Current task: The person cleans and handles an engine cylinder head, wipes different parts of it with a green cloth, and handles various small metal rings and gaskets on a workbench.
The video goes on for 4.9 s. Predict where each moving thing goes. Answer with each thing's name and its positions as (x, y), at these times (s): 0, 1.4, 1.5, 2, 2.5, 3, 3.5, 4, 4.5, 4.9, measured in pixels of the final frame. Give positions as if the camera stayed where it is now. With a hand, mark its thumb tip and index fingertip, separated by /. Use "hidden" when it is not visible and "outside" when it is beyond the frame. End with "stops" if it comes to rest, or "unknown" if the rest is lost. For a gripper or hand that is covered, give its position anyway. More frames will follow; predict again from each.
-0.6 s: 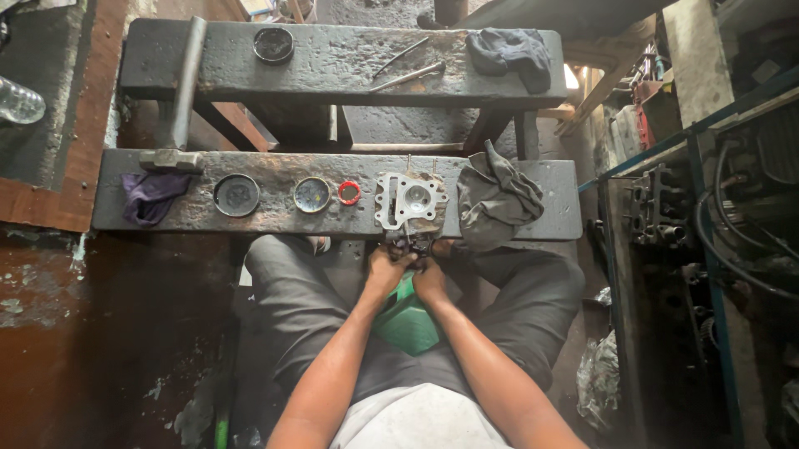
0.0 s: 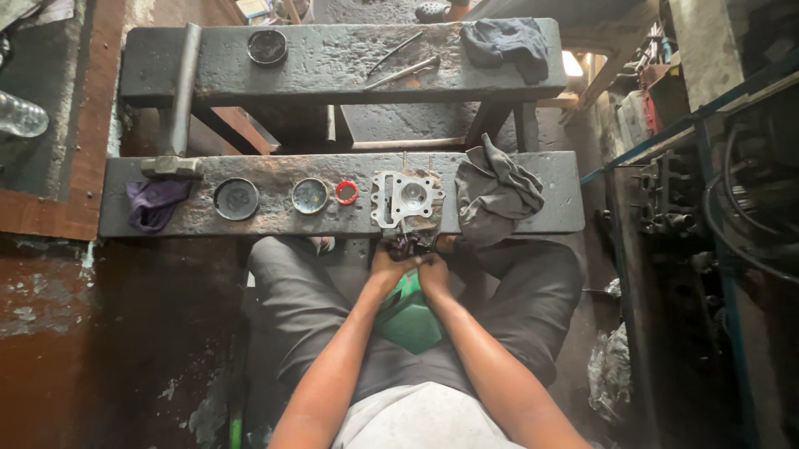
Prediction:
short dark rubber hose: hidden (408, 244) (409, 249) (408, 248) (411, 237) (412, 245) (408, 243) (385, 258) (399, 256) (419, 258)
left hand: (416, 258)/(398, 247) (393, 263)/(412, 269) (394, 259)/(411, 265) (400, 256)/(415, 263) (399, 247)/(411, 251) (402, 251)/(412, 258) (402, 247)/(411, 257) (404, 269)/(402, 268) (395, 229)/(398, 236) (400, 230)/(403, 235)
right hand: (426, 257)/(427, 251) (433, 232)/(434, 232) (424, 242)/(426, 241) (408, 258)/(410, 258) (396, 264)/(398, 262) (405, 259)/(407, 259) (388, 272)/(390, 271) (423, 238)/(420, 241) (447, 262)/(448, 268) (432, 259)/(427, 266)

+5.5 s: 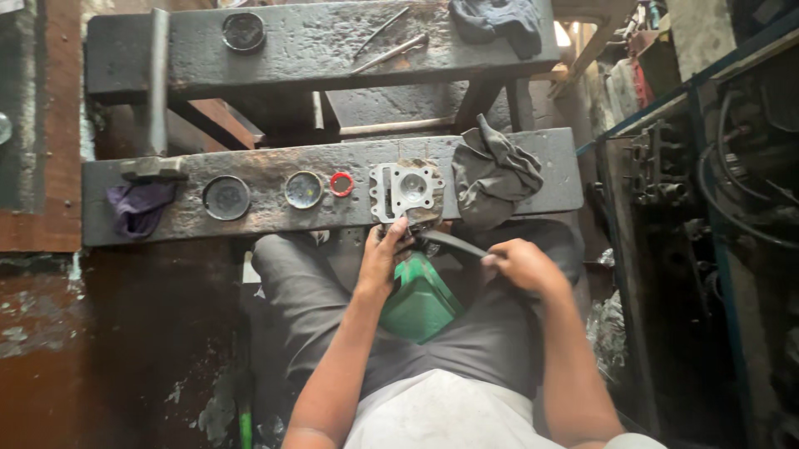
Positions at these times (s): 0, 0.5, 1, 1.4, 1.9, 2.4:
grey-green cloth: (493, 175) (495, 162) (496, 167) (413, 185) (422, 166) (445, 153)
short dark rubber hose: (454, 243) (422, 178) (422, 178) (422, 178) (422, 178) hidden
left hand: (400, 223)/(399, 223) (395, 225)/(396, 220) (394, 225)/(393, 220) (396, 228)/(393, 218) (399, 229)/(393, 220) (394, 230)/(359, 223)
right hand: (488, 262)/(488, 259) (477, 197)/(478, 191) (533, 157)/(539, 162) (413, 200)/(408, 185) (398, 200)/(410, 181) (454, 221)/(451, 202)

